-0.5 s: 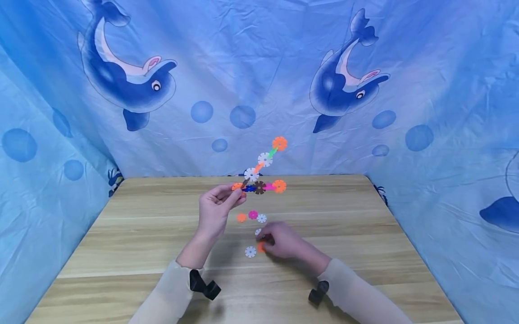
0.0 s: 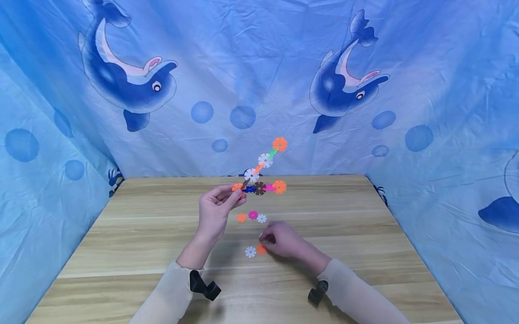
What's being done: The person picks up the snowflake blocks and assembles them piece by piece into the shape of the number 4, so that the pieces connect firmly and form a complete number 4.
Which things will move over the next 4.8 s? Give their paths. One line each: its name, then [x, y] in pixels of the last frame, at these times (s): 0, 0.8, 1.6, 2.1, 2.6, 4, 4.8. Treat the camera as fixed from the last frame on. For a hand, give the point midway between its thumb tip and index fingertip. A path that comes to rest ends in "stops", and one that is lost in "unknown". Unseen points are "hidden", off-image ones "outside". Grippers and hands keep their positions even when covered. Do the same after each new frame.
white snowflake block: [262, 235] [270, 232] [274, 219] [292, 191] stops
right hand: [257, 245] [264, 235] [268, 222] [287, 192] [290, 190] stops

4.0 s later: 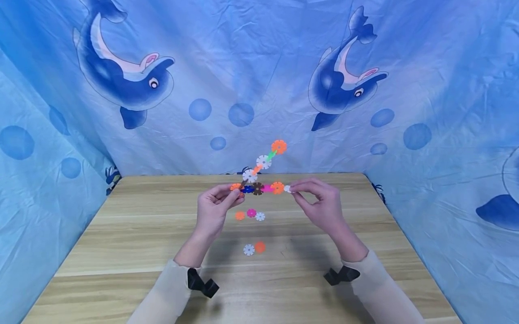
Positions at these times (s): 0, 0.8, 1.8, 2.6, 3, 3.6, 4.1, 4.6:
white snowflake block: [288, 188] [289, 190] [289, 189] [287, 189] [286, 191] [286, 188] [289, 194] [287, 199]
left hand: [233, 191] [233, 192] [235, 192] [236, 193] [231, 194] [233, 189] [248, 195] [253, 198]
right hand: [288, 192] [290, 191] [287, 192] [287, 195] [284, 195] [286, 193] [288, 196] [286, 203]

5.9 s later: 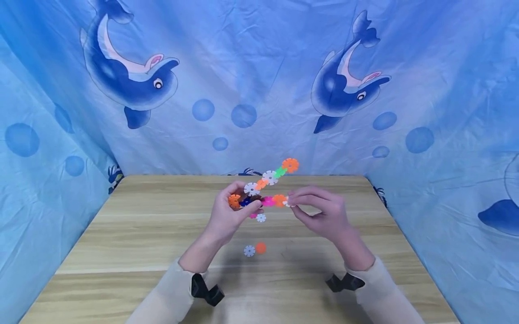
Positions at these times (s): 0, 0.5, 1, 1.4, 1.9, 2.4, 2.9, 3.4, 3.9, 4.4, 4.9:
multicolored snowflake block assembly: [259, 192] [249, 190] [249, 189] [244, 186] [241, 183] [242, 184] [243, 184] [245, 184] [248, 186] [250, 186] [260, 198]
white snowflake block: [288, 202] [283, 200] [282, 201] [277, 196] [274, 191] [275, 192] [276, 191] [277, 193] [280, 193] [281, 193] [286, 186]
orange snowflake block: [260, 248] [260, 248] [260, 248] [261, 247] [273, 229] [285, 198] [290, 190] [289, 191] [290, 192] [290, 190] [292, 178]
left hand: [253, 198] [242, 193] [242, 191] [237, 189] [234, 186] [234, 187] [236, 187] [238, 188] [242, 192] [243, 191] [255, 204]
right hand: [286, 203] [268, 225] [255, 246] [253, 252] [266, 232] [280, 199] [288, 190] [287, 191] [287, 192] [287, 190] [287, 175]

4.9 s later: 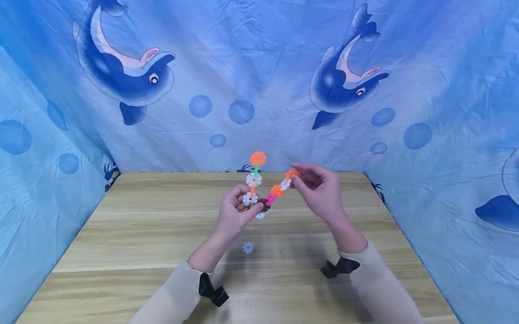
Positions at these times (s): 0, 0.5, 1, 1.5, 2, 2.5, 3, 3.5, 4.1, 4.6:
multicolored snowflake block assembly: [259, 195] [257, 205] [241, 194] [241, 194] [243, 196] [243, 198] [244, 199] [247, 200] stops
white snowflake block: [285, 184] [273, 187] [254, 173] [254, 172] [258, 175] [258, 176] [259, 179] [263, 181] [267, 184] [267, 186]
orange snowflake block: [292, 176] [276, 177] [254, 163] [256, 162] [260, 164] [261, 166] [262, 169] [266, 171] [271, 174] [271, 176]
white snowflake block: [248, 248] [248, 248] [248, 248] [248, 248] [250, 250] [264, 225] [275, 195] [273, 194] [273, 198] [272, 200]
left hand: [254, 202] [263, 200] [244, 188] [243, 187] [247, 190] [247, 189] [248, 191] [252, 192] [254, 195] [254, 197]
right hand: [287, 172] [271, 175] [255, 212] [243, 249] [241, 252] [255, 226] [271, 197] [271, 197] [269, 200] [267, 203]

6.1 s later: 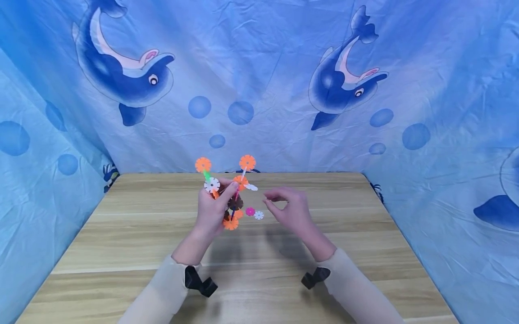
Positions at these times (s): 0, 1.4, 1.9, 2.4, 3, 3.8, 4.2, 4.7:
multicolored snowflake block assembly: [230, 193] [232, 191] [232, 193] [234, 195] [235, 195] [240, 198] [243, 199] [246, 198]
white snowflake block: [244, 173] [248, 171] [247, 173] [249, 176] [249, 175] [256, 181] [259, 183] [269, 185]
orange snowflake block: [247, 163] [251, 162] [250, 163] [252, 166] [252, 165] [259, 171] [263, 173] [274, 177]
white snowflake block: [251, 187] [256, 187] [255, 188] [256, 190] [258, 188] [262, 193] [265, 195] [268, 198]
white snowflake block: [259, 215] [263, 217] [269, 211] [268, 196] [271, 193] [272, 195] [274, 198] [276, 204]
left hand: [231, 185] [234, 184] [234, 185] [236, 187] [237, 186] [245, 192] [248, 194] [251, 194]
right hand: [259, 199] [256, 219] [262, 212] [264, 194] [266, 190] [268, 193] [269, 197] [269, 202]

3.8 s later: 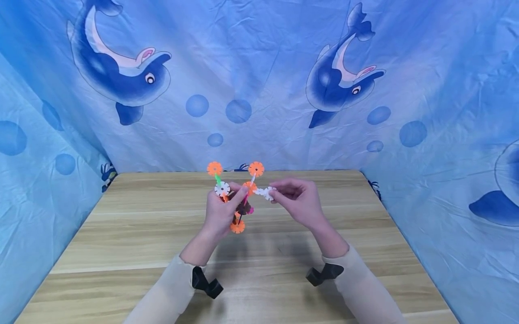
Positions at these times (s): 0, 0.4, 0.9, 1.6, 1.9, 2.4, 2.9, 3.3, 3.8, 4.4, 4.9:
multicolored snowflake block assembly: [238, 196] [240, 197] [243, 196] [255, 172] [250, 176] [247, 176] [239, 177] [242, 179] [243, 180] stops
white snowflake block: [253, 179] [256, 181] [266, 183] [285, 175] [280, 177] [276, 179] [268, 183] [271, 187] [272, 188] [273, 191] [267, 188]
orange snowflake block: [256, 169] [260, 171] [272, 175] [295, 173] [290, 176] [287, 178] [279, 182] [283, 186] [283, 187] [284, 190] [275, 186]
white snowflake block: [259, 192] [263, 194] [265, 196] [274, 184] [271, 187] [265, 187] [256, 190] [259, 194] [260, 195] [262, 197] [257, 194]
white snowflake block: [269, 193] [271, 196] [272, 201] [273, 192] [271, 196] [266, 197] [257, 199] [260, 201] [260, 202] [261, 203] [255, 201]
pink snowflake block: [251, 210] [251, 210] [251, 210] [251, 210] [251, 210] [251, 210] [251, 210] [251, 210] [251, 210] [272, 201] [285, 178]
left hand: [243, 191] [245, 193] [249, 193] [258, 185] [260, 184] [255, 184] [246, 187] [249, 190] stops
right hand: [265, 192] [266, 195] [267, 200] [272, 194] [269, 196] [265, 195] [248, 205] [239, 205] [240, 205] [267, 201] [280, 175]

